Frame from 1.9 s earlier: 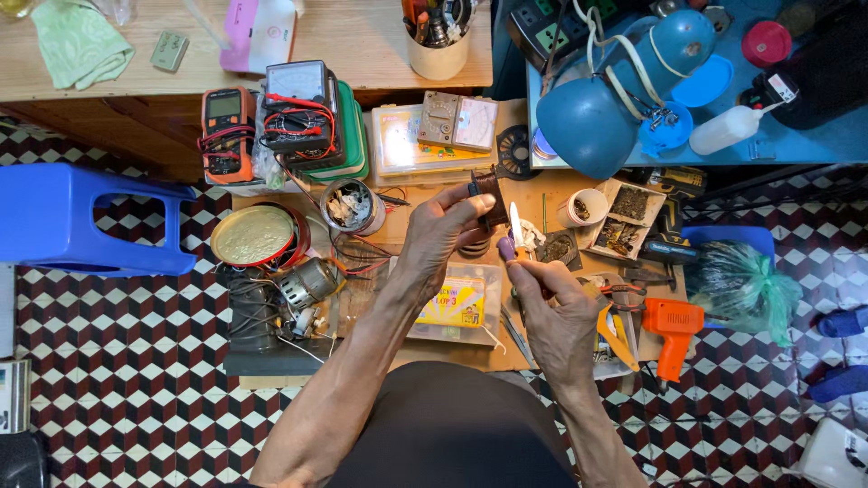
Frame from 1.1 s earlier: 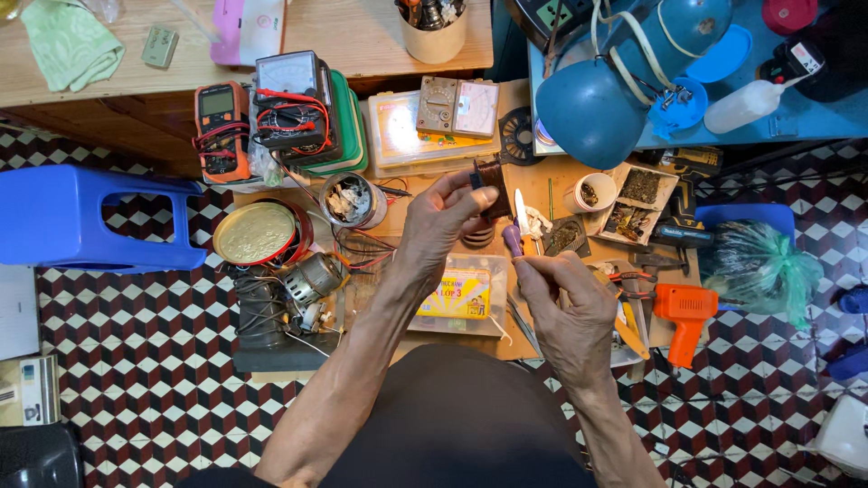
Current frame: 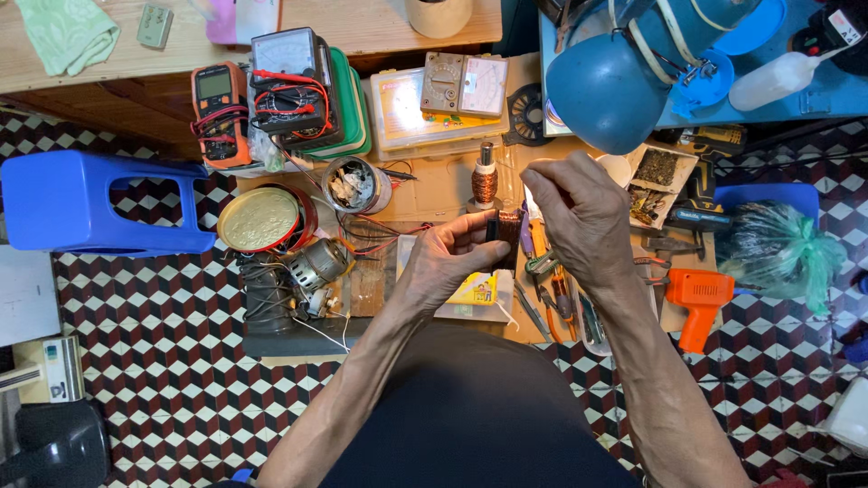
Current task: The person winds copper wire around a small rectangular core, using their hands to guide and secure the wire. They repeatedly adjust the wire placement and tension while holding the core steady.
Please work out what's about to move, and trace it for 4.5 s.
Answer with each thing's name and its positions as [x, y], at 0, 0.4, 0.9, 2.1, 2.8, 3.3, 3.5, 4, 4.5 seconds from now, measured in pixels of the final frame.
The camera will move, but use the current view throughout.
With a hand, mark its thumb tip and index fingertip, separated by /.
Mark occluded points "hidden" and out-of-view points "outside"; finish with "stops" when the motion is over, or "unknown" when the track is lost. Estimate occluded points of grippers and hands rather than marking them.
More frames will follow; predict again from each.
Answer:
small rectangular core with copper winding: [503, 239] [504, 238] [498, 201] [498, 195] [498, 247] [499, 253] [501, 255] [486, 210] [482, 202]
thin copper wire strand: [519, 180] [520, 182] [514, 232] [509, 238] [515, 162] [516, 170] [517, 178] [504, 244] [499, 246]
left hand: [501, 249]/[501, 213] [500, 248]/[501, 215] [493, 209]/[494, 184] [497, 204]/[487, 173] [494, 260]/[491, 219] [496, 265]/[494, 227] [496, 266]/[497, 228] [482, 217]/[487, 195] [477, 207]/[476, 186]
right hand: [528, 177]/[530, 172] [527, 180]/[527, 176] [513, 234]/[507, 231] [517, 252]/[512, 245] [524, 156]/[526, 152] [524, 162]/[526, 162] [526, 175]/[523, 178] [510, 250]/[503, 242] [508, 260]/[504, 247]

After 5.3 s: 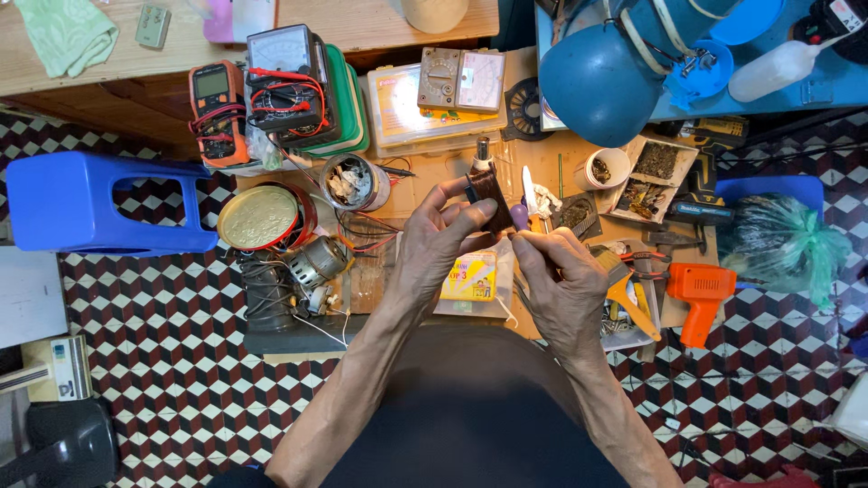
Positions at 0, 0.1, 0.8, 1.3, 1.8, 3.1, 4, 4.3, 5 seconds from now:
small rectangular core with copper winding: [490, 201] [488, 200] [501, 229] [492, 241] [495, 244] [505, 242] [502, 266] [504, 269] [498, 262]
thin copper wire strand: [510, 235] [510, 234] [523, 195] [506, 190] [508, 194] [516, 215] [515, 211] [517, 211] [516, 202]
left hand: [486, 208]/[476, 181] [483, 208]/[475, 181] [499, 242]/[489, 209] [491, 253]/[487, 218] [493, 262]/[486, 220] [495, 266]/[497, 223] [496, 284]/[498, 242] [500, 288]/[501, 242] [495, 280]/[498, 241]
right hand: [517, 243]/[516, 239] [519, 244]/[517, 240] [529, 199]/[533, 195] [515, 192]/[516, 181] [516, 199]/[518, 189] [520, 219]/[524, 206] [519, 213]/[525, 209] [523, 212]/[530, 206] [521, 206]/[528, 202]

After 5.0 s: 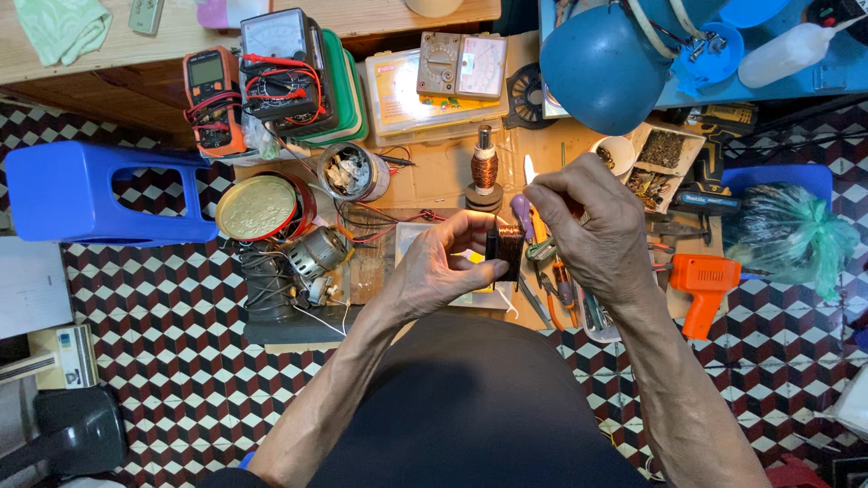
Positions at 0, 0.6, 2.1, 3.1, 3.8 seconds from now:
small rectangular core with copper winding: [505, 252] [501, 252] [499, 197] [505, 186] [508, 213]
thin copper wire strand: [522, 194] [515, 213] [525, 225] [525, 219] [524, 231]
left hand: [501, 270]/[504, 232] [499, 272]/[501, 226] [489, 203]/[495, 185] [511, 205]/[489, 170] [500, 239]/[501, 206]
right hand: [527, 198]/[535, 193] [523, 215]/[517, 214] [529, 231]/[531, 230] [535, 223]/[531, 220] [523, 237]/[517, 228]

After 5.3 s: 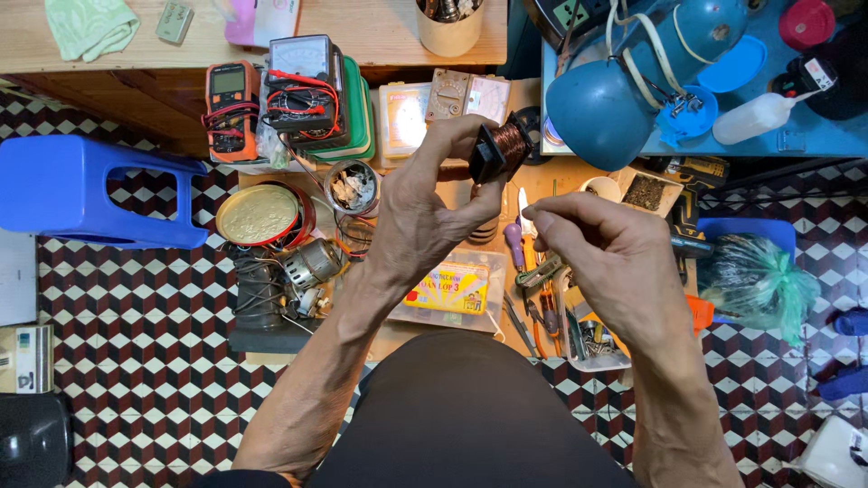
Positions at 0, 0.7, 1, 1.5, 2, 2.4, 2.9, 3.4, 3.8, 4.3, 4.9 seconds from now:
small rectangular core with copper winding: [499, 150] [516, 244] [521, 255] [522, 262] [525, 273] [522, 260] [515, 230] [513, 235] [515, 234] [509, 244] [505, 266]
thin copper wire strand: [523, 209] [559, 210] [553, 204] [547, 209] [534, 237] [535, 253] [536, 265] [534, 266] [534, 265] [539, 245] [525, 220]
left hand: [497, 182]/[482, 125] [515, 264]/[505, 220] [518, 274]/[515, 231] [518, 280]/[516, 238] [518, 294]/[525, 246] [519, 274]/[522, 237] [509, 235]/[507, 215] [509, 241]/[500, 217] [515, 244]/[503, 214] [510, 260]/[501, 225] [504, 278]/[501, 245]
right hand: [542, 222]/[534, 213] [572, 215]/[577, 202] [562, 207]/[565, 197] [555, 211]/[555, 206] [545, 239]/[541, 237] [546, 259]/[535, 259] [538, 278]/[537, 274] [539, 277]/[536, 275] [539, 275]/[536, 273] [547, 254]/[545, 248] [530, 224]/[531, 215]

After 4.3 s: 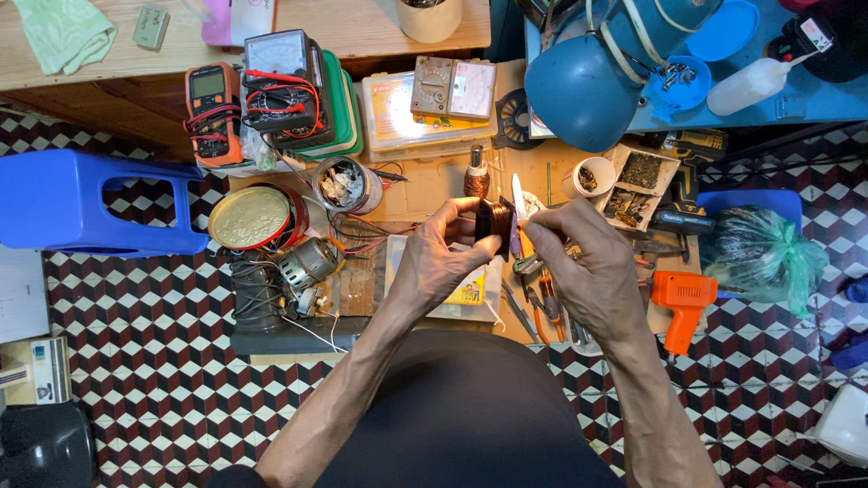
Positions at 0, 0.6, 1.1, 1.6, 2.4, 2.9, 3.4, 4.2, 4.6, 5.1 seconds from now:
small rectangular core with copper winding: [494, 226] [492, 249] [492, 255] [492, 256] [471, 217] [470, 218] [470, 206] [489, 194] [492, 193] [496, 193]
thin copper wire strand: [522, 225] [508, 200] [505, 209] [504, 226] [490, 239] [494, 237] [492, 240] [513, 231] stops
left hand: [495, 243]/[485, 207] [490, 262]/[487, 228] [489, 271]/[490, 233] [489, 278]/[491, 235] [451, 216]/[473, 213] [447, 219]/[480, 214] [448, 209]/[472, 203] [482, 199]/[483, 181] [487, 197]/[484, 175] [496, 206]/[484, 176]
right hand: [531, 233]/[530, 228] [513, 203]/[513, 194] [512, 210]/[511, 208] [511, 230]/[505, 224] [495, 246]/[495, 239] [498, 244]/[499, 237] [495, 253]/[495, 242] [521, 239]/[518, 237] stops

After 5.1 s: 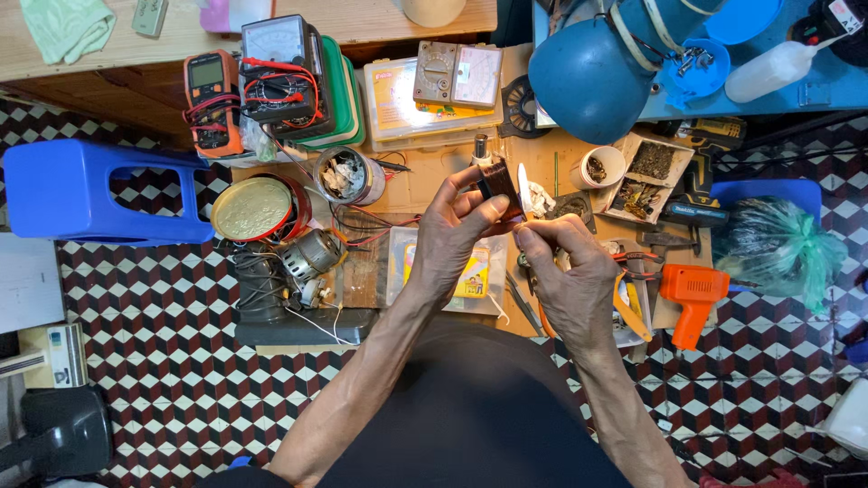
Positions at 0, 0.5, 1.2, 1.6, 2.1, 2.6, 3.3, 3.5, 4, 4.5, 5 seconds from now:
small rectangular core with copper winding: [499, 190] [493, 230] [495, 250] [491, 261] [490, 262] [488, 250] [486, 212] [484, 204] [483, 208] [481, 208] [483, 200]
thin copper wire strand: [515, 226] [522, 180] [515, 170] [504, 187] [499, 223] [506, 231] [507, 241] [502, 243] stops
left hand: [498, 203]/[487, 170] [494, 249]/[488, 210] [492, 263]/[490, 222] [485, 274]/[487, 234] [486, 272]/[490, 235] [484, 260]/[484, 221] [482, 220]/[479, 186] [477, 215]/[475, 183] [477, 221]/[474, 188] [478, 220]/[471, 186] [484, 219]/[472, 179]
right hand: [521, 235]/[520, 234] [530, 182]/[534, 181] [519, 165]/[525, 169] [509, 184]/[511, 189] [506, 222]/[501, 225] [509, 238]/[501, 240] [506, 245]/[505, 243] [505, 253]/[505, 254] stops

